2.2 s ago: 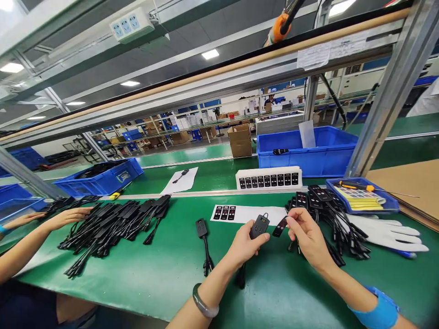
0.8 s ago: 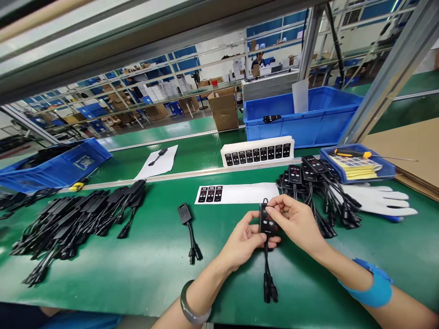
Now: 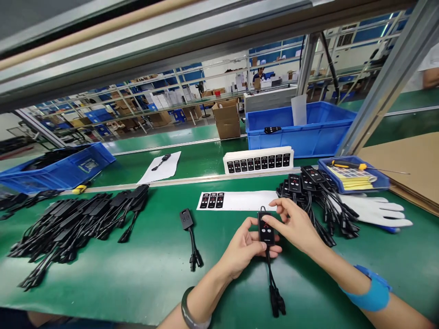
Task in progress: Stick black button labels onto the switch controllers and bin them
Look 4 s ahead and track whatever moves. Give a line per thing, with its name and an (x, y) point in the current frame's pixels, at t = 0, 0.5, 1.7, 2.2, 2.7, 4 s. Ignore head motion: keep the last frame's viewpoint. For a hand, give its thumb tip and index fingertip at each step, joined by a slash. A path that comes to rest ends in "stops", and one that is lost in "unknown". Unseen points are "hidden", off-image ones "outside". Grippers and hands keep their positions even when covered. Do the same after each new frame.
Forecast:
black button label: (266, 228) (258, 225) hidden hidden hidden hidden
black switch controller with cables: (187, 219) (187, 219) (187, 219) (187, 219) (215, 203) (264, 229)
black button label: (220, 200) (220, 200) (220, 200) (227, 194) (262, 215) (264, 228)
left hand: (274, 244)/(263, 228) (257, 220)/(258, 221) (267, 236)/(256, 211) (238, 218)/(232, 200) (221, 206)/(219, 208) (273, 247)/(269, 222)
right hand: (265, 216)/(269, 208) (261, 224)/(253, 208) (232, 195)/(232, 196) (234, 187)/(235, 190) (271, 210)/(273, 209) (263, 216)/(267, 219)

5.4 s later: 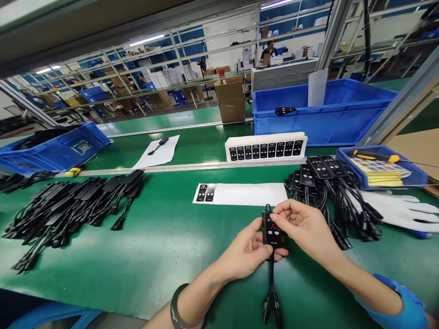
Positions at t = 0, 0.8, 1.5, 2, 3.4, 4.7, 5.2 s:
black switch controller with cables: (272, 229) (262, 223) (303, 170) (284, 191) hidden hidden hidden
black button label: (274, 228) (262, 223) (303, 170) (284, 190) hidden hidden hidden
white label backing strip: (240, 194) (240, 194) (240, 194) (231, 190) (221, 179) stops
left hand: (283, 248)/(280, 223) (263, 218)/(267, 212) (258, 219)/(256, 197) (244, 205)/(239, 192) (254, 247)/(256, 228) (263, 263)/(266, 213) (264, 267)/(268, 210)
right hand: (271, 215)/(275, 212) (264, 226)/(258, 201) (305, 180)/(304, 166) (288, 199)/(284, 188) (290, 241)/(273, 233) (300, 208)/(299, 213) (290, 217)/(289, 221)

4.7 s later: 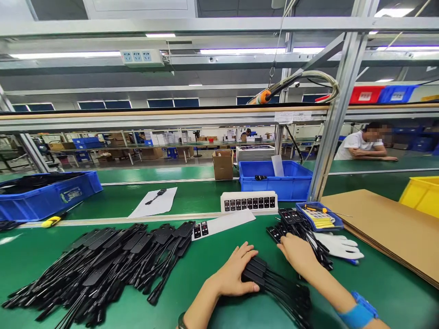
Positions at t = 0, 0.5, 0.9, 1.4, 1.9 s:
left hand: (261, 298)/(258, 253) (263, 302)/(259, 250) (264, 308)/(261, 250) (262, 310)/(253, 243) (262, 312)/(259, 250)
right hand: (281, 248)/(282, 253) (276, 256)/(276, 259) (289, 235)/(280, 220) (272, 256)/(264, 243) (281, 261)/(265, 247)

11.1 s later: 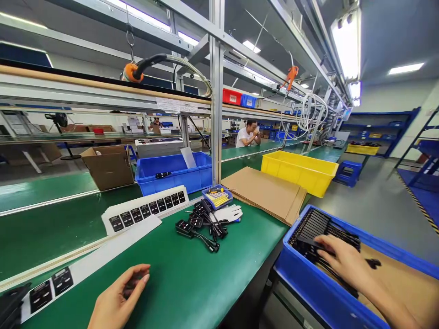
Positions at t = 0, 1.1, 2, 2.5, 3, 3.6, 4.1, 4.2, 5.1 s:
stack of black switch controllers: (197, 222) (197, 222) (154, 267) (158, 278) (157, 279) (158, 281) (161, 281) (161, 282) (160, 287)
left hand: (150, 278)/(148, 270) (146, 282)/(151, 280) (134, 284)/(135, 266) (150, 307)/(149, 271) (147, 300)/(145, 261) (155, 308)/(146, 258) (156, 319)/(151, 263) (157, 322)/(151, 259) (157, 327)/(155, 268)
right hand: (318, 248)/(315, 245) (277, 243)/(269, 239) (162, 258)/(156, 254) (173, 255)/(160, 257) (166, 263)/(155, 266) (172, 265)/(148, 277) (171, 261)/(156, 264) (167, 260)/(156, 267) (174, 251)/(178, 261)

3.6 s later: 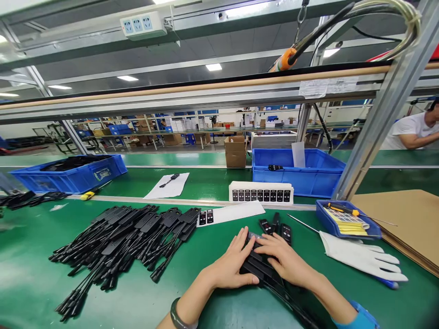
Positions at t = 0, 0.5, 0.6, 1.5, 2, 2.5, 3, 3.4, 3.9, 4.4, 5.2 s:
left hand: (259, 287)/(256, 236) (260, 299)/(258, 243) (260, 302)/(259, 240) (260, 307)/(260, 249) (260, 310)/(259, 244) (258, 311)/(259, 239) (259, 322)/(264, 243) (260, 309)/(261, 238) (263, 305)/(254, 232) (257, 303)/(247, 228) (259, 302)/(249, 230)
right hand: (273, 258)/(253, 251) (272, 253)/(260, 245) (270, 251)/(260, 248) (279, 248)/(281, 260) (276, 245)/(277, 255) (276, 243)/(263, 228) (270, 243)/(263, 238) (271, 239)/(262, 235) (264, 312)/(258, 235) (259, 307)/(257, 232) (253, 244)/(255, 227)

